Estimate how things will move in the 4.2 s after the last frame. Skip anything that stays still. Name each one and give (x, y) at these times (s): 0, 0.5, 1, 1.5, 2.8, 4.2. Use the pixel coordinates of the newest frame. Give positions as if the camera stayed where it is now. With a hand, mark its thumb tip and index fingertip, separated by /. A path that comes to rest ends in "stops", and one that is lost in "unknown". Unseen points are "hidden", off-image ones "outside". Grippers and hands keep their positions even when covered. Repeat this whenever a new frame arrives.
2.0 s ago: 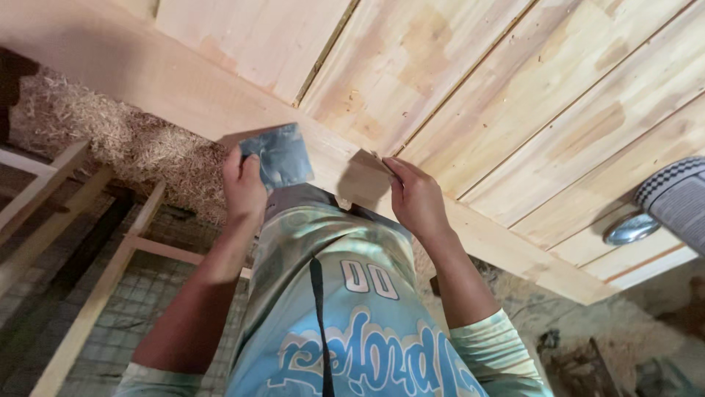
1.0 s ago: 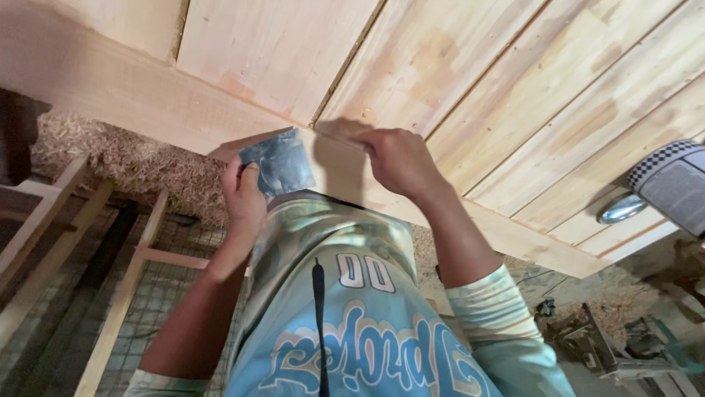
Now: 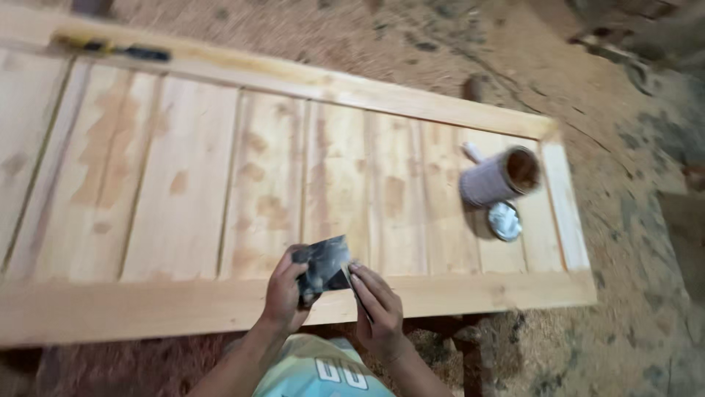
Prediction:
shiny metal putty scraper: (323, 266) (434, 346) (445, 355) (378, 338) (371, 331) (382, 358)
dark metal putty scraper: (358, 293) (478, 335) (494, 345) (401, 337) (426, 335) (424, 370)
left hand: (305, 257)/(309, 242) (417, 324)/(430, 322) (433, 340)/(446, 342) (365, 320)/(382, 321) (356, 309)/(371, 311) (402, 316)/(405, 335)
right hand: (359, 285)/(354, 272) (491, 328)/(487, 310) (522, 335)/(494, 334) (424, 317)/(404, 312) (447, 329)/(419, 332) (421, 346)/(436, 345)

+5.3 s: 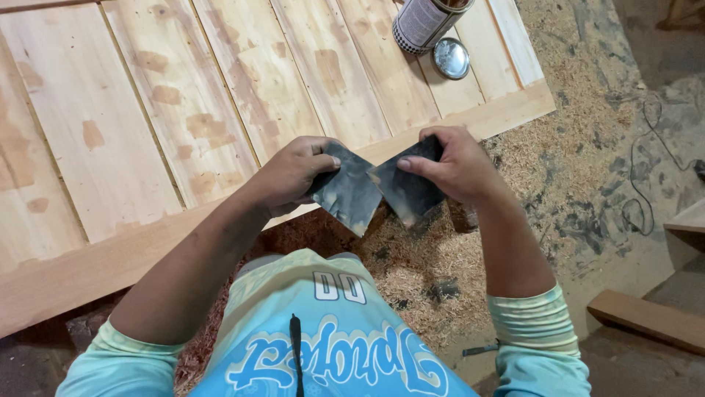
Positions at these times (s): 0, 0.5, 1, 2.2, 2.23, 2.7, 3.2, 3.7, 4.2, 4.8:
shiny metal putty scraper: (346, 187) (345, 165) (336, 153) (332, 137) (332, 132) (335, 137) (336, 130) (321, 137) (320, 174) (289, 169)
dark metal putty scraper: (409, 182) (398, 190) (392, 177) (381, 178) (383, 173) (398, 175) (371, 188) (422, 180) (376, 153) (322, 159)
left hand: (338, 161)/(350, 165) (328, 148)/(339, 149) (319, 150)/(329, 140) (309, 142)/(316, 124) (309, 141)/(315, 124) (311, 140)/(319, 125) (314, 137)/(320, 120) (294, 127)/(305, 118) (342, 168)/(350, 183) (310, 153)/(325, 168)
right hand: (402, 167)/(420, 166) (385, 171)/(390, 167) (386, 158)/(392, 165) (374, 161)/(378, 163) (372, 164)/(376, 165) (394, 157)/(401, 170) (378, 165)/(384, 167) (435, 154)/(434, 162) (391, 131)/(393, 144) (320, 143)/(327, 153)

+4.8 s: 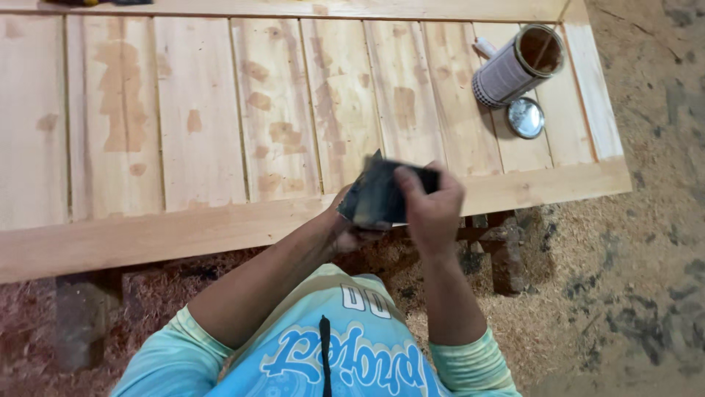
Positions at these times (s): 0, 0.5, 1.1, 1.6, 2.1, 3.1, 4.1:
shiny metal putty scraper: (357, 193) (325, 179) (300, 179) (282, 179) (375, 211) (443, 236) (462, 270)
dark metal putty scraper: (395, 192) (352, 187) (300, 184) (375, 183) (417, 247) (454, 282) (506, 322)
left hand: (379, 183)/(390, 200) (335, 159)/(358, 165) (257, 147)/(267, 140) (265, 163)/(266, 166) (363, 199)/(366, 193) (438, 224)/(434, 209) (458, 250)/(467, 246)
right hand: (398, 177)/(400, 187) (353, 165)/(364, 177) (303, 161)/(306, 169) (391, 176)/(392, 175) (412, 250)/(418, 261) (447, 283)/(448, 278) (518, 318)/(521, 322)

